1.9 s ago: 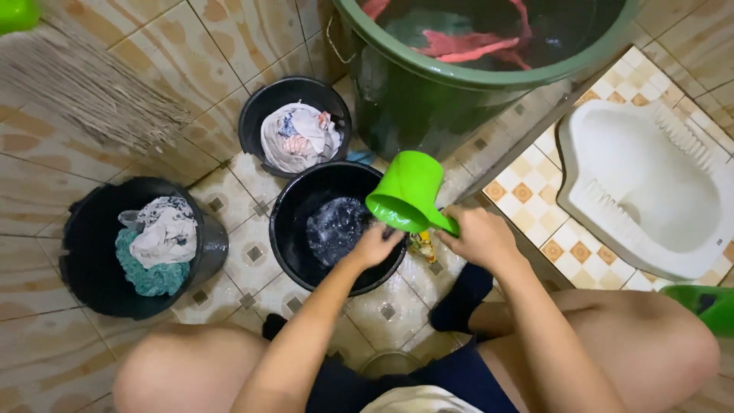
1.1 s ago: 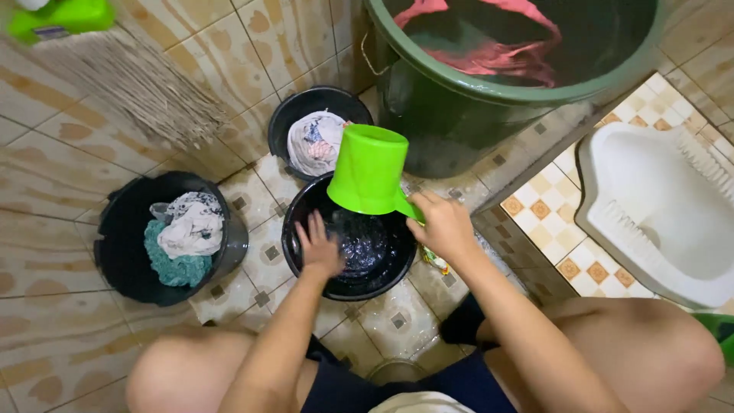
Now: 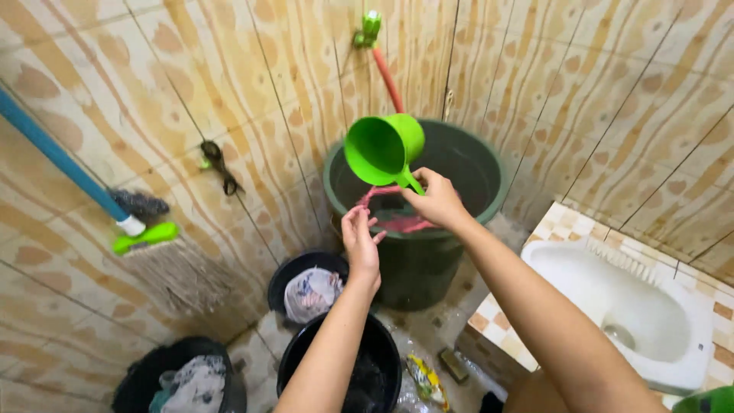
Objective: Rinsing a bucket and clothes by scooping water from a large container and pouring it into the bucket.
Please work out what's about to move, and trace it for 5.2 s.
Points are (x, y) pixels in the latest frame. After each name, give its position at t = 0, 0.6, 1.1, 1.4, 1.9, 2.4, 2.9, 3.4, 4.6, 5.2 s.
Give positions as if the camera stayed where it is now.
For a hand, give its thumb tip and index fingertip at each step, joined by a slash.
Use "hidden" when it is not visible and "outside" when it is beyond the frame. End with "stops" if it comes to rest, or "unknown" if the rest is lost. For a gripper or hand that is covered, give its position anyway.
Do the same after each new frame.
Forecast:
green plastic water dipper: (384, 148) (401, 186) (369, 175) (328, 233) (320, 316) (312, 338) (356, 333) (350, 259) (425, 147) (405, 170)
left hand: (360, 212)/(361, 209) (370, 217)/(371, 218) (355, 270)/(361, 272) (358, 327)/(364, 324) (322, 367)/(328, 368) outside/(356, 386) (386, 374)/(376, 363) (357, 327)/(352, 320) (385, 187)/(377, 181) (381, 218)/(377, 213)
right hand: (404, 191)/(408, 183) (406, 203)/(413, 206) (378, 216)/(380, 217) (333, 283)/(341, 271) (326, 357)/(335, 345) (338, 374)/(347, 359) (389, 371)/(393, 357) (376, 310)/(380, 288) (443, 183)/(445, 170) (406, 194)/(411, 203)

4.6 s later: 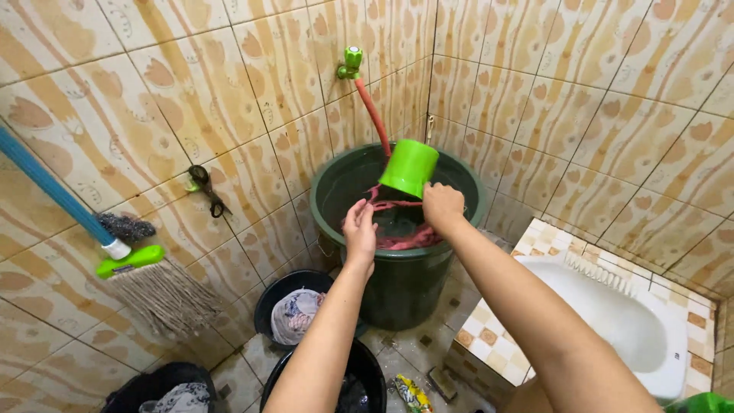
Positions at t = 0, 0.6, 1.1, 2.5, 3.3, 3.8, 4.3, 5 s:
green plastic water dipper: (409, 168) (390, 190) (330, 226) (321, 338) (404, 350) (394, 368) (388, 375) (383, 374)
black plastic bucket: (335, 381) (335, 381) (335, 381) (335, 381) (346, 397) (340, 412) (334, 412) (318, 396)
left hand: (371, 206)/(364, 201) (368, 236)/(364, 232) (338, 291)/(347, 293) (309, 378)/(320, 375) (301, 400)/(296, 401) (320, 366)/(308, 349) (328, 342)/(320, 330) (339, 320)/(340, 313)
right hand: (428, 201)/(429, 189) (392, 213)/(397, 222) (331, 277)/(336, 286) (342, 375)/(344, 358) (402, 395)/(410, 382) outside/(405, 411) outside outside

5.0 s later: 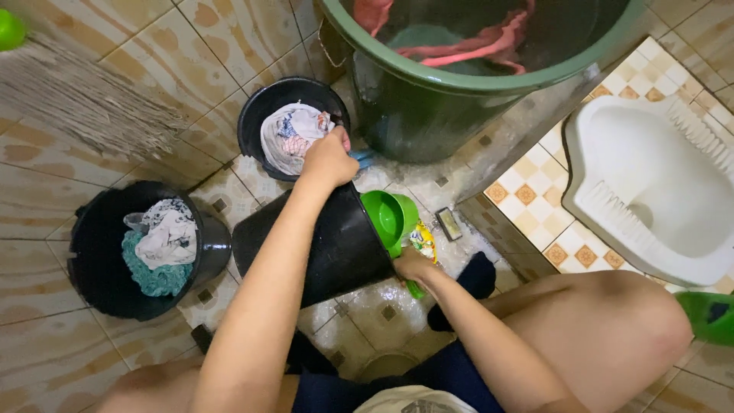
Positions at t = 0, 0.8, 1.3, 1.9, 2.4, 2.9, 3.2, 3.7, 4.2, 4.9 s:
green plastic water dipper: (391, 218) (409, 194) (419, 179) (401, 175) (373, 159) outside outside outside outside (323, 109)
black plastic bucket: (318, 243) (311, 233) (334, 219) (337, 227) (332, 232) stops
left hand: (347, 161)/(347, 152) (391, 195)/(392, 160) (295, 222)/(299, 194) (284, 244)/(276, 226) (324, 203)/(313, 191) (359, 87)/(358, 72) outside (435, 8)/outside (413, 23)/(405, 14) (394, 223)/(380, 213)
right hand: (389, 266)/(389, 269) (370, 249)/(375, 243) (390, 226)/(403, 216) (387, 226)/(403, 213) (370, 215)/(384, 204) (409, 87)/(432, 73) (488, 7)/outside (449, 51)/outside outside/(447, 5) (324, 179)/(329, 181)

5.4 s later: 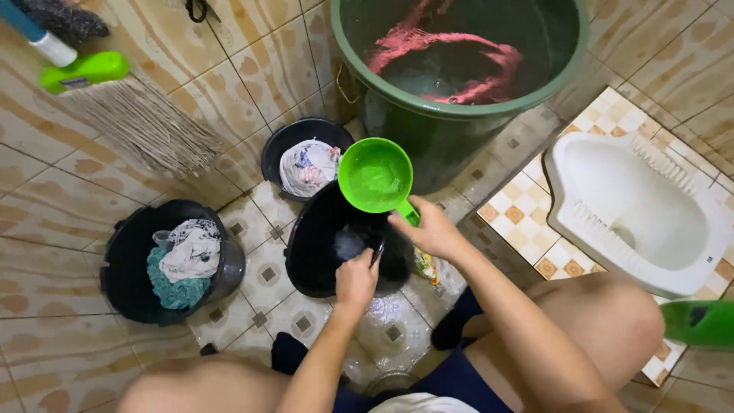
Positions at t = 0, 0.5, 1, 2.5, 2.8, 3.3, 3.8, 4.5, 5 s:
green plastic water dipper: (375, 176) (382, 190) (396, 200) (399, 188) (398, 188) (397, 186) (395, 178) (394, 182) (374, 196)
black plastic bucket: (345, 243) (390, 262) (364, 251) (356, 247) (360, 252) (366, 235) (363, 243) (358, 248) (346, 268)
left hand: (378, 260)/(373, 257) (341, 246)/(344, 264) (366, 233)/(366, 223) (409, 261)/(404, 250) (363, 215)/(351, 202) (335, 220)/(323, 210) (356, 222)/(331, 215) (374, 252)/(362, 220) (368, 247)/(367, 246)
right hand: (389, 216)/(397, 207) (397, 224)/(406, 221) (408, 227)/(419, 225) (408, 218)/(420, 209) (408, 220)/(420, 210) (407, 221)/(422, 208) (404, 220)/(418, 209) (403, 227)/(416, 213) (395, 244)/(402, 227)

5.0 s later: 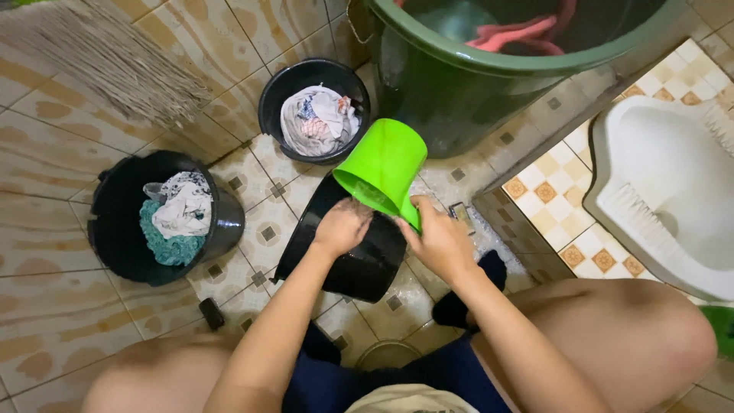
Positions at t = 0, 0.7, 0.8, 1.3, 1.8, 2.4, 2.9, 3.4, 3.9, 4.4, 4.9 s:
green plastic water dipper: (381, 168) (375, 159) (375, 157) (388, 81) outside outside outside (331, 68) (344, 136) (368, 160) (372, 160)
black plastic bucket: (346, 241) (361, 235) (359, 233) (373, 221) (368, 219) (361, 229) stops
left hand: (372, 219)/(371, 217) (330, 188)/(324, 199) (318, 194)/(313, 210) (293, 214)/(305, 220) (301, 226)/(314, 235) (307, 163)/(311, 164) (337, 81)/(350, 74) (376, 175)/(365, 156) (376, 206)/(368, 199) (378, 211)/(366, 193) (358, 218)/(343, 189)
right hand: (401, 225)/(411, 205) (403, 223)/(412, 200) (406, 221)/(413, 199) (420, 174)/(435, 146) outside outside (382, 3)/(403, 6) (346, 145)/(360, 127) (364, 184)/(375, 176) (389, 202)/(403, 190) (401, 209)/(410, 192)

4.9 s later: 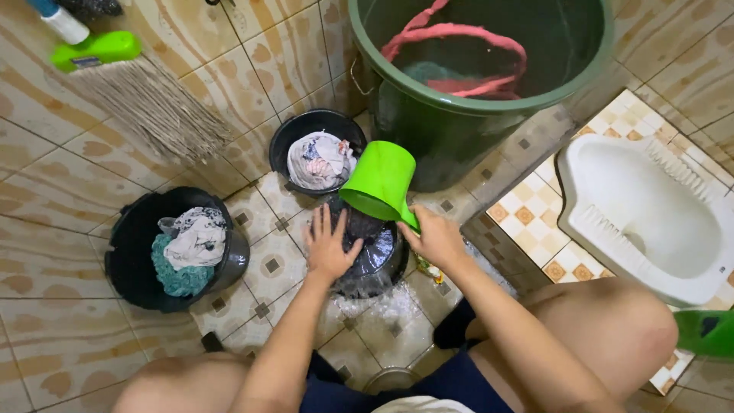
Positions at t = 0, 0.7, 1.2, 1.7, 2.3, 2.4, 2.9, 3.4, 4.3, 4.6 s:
green plastic water dipper: (378, 181) (387, 91) (421, 10) (419, 37) stops
black plastic bucket: (364, 248) (359, 245) (363, 246) (357, 242) (375, 250) (376, 252) (383, 265) (397, 242) (361, 241) (360, 242)
left hand: (363, 240)/(348, 215) (343, 231)/(318, 234) (345, 214)/(325, 194) (348, 232)/(311, 213) (381, 281)/(342, 253) (385, 287)/(348, 263) (371, 265)/(345, 278) (355, 279)/(335, 256) (311, 254)/(307, 250) (308, 254)/(305, 249)
right hand: (402, 226)/(409, 212) (399, 163)/(418, 139) (417, 105)/(435, 68) (379, 227)/(393, 225) (428, 227)/(408, 245) (428, 231)/(411, 249) (430, 266)/(436, 238) (469, 213)/(436, 227) (417, 244)/(419, 235) (415, 244)/(414, 237)

